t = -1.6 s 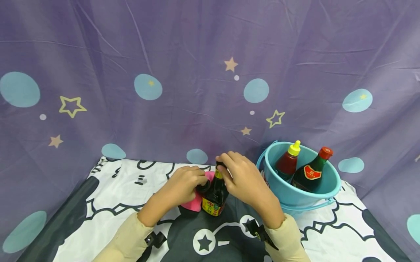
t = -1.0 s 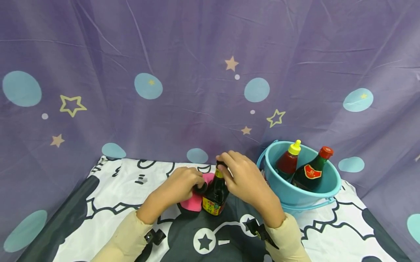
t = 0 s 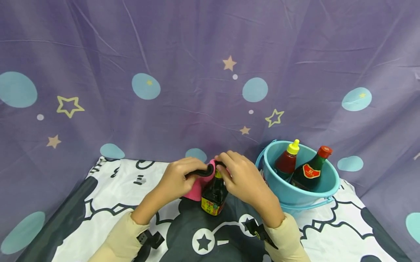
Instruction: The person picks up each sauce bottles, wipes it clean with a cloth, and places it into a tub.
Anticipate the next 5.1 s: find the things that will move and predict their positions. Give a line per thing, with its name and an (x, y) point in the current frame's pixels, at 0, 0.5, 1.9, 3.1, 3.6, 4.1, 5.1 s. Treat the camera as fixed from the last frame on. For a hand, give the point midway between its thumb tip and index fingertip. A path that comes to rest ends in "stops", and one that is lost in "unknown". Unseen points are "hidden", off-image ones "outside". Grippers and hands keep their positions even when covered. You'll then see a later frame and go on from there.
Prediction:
pink cloth with black edging: (198, 186) (196, 189) (198, 187) (198, 188) (198, 188) (198, 188) (203, 178)
left hand: (197, 170) (194, 179) (194, 180) (192, 182) (191, 182) (189, 184) (188, 193)

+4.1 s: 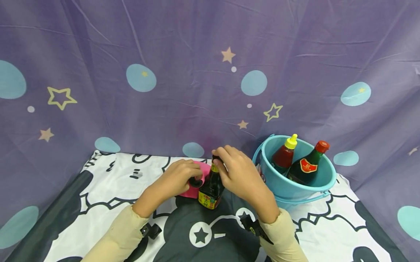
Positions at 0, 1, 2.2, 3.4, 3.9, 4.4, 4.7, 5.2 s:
pink cloth with black edging: (196, 183) (200, 172) (199, 175) (198, 178) (198, 180) (196, 183) stops
left hand: (186, 179) (185, 188) (191, 157) (196, 170) (195, 172) (194, 174) (193, 175) (191, 177)

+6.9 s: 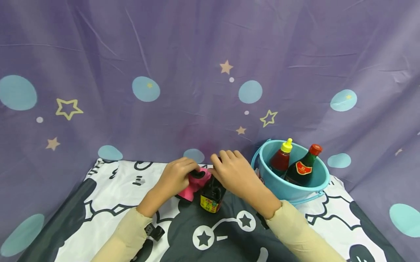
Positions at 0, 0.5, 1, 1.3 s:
dark soy sauce bottle with yellow label: (213, 194) (213, 193) (220, 184) (232, 154)
right hand: (209, 167) (211, 167) (218, 159) (233, 127)

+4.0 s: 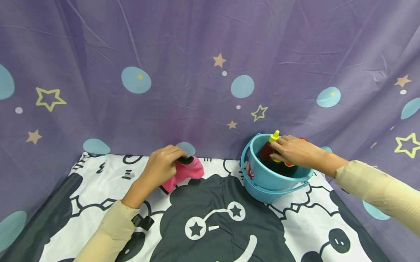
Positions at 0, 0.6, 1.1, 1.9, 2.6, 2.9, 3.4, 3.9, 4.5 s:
pink cloth with black edging: (183, 172) (184, 173) (188, 170) (193, 166) (161, 177) (153, 176) (144, 177) stops
left hand: (174, 158) (175, 158) (177, 154) (180, 144) (145, 159) (136, 159) (128, 165) (123, 168) (131, 132)
right hand: (269, 155) (271, 156) (271, 157) (272, 154) (266, 147) (262, 147) (256, 150) (252, 152) (246, 138)

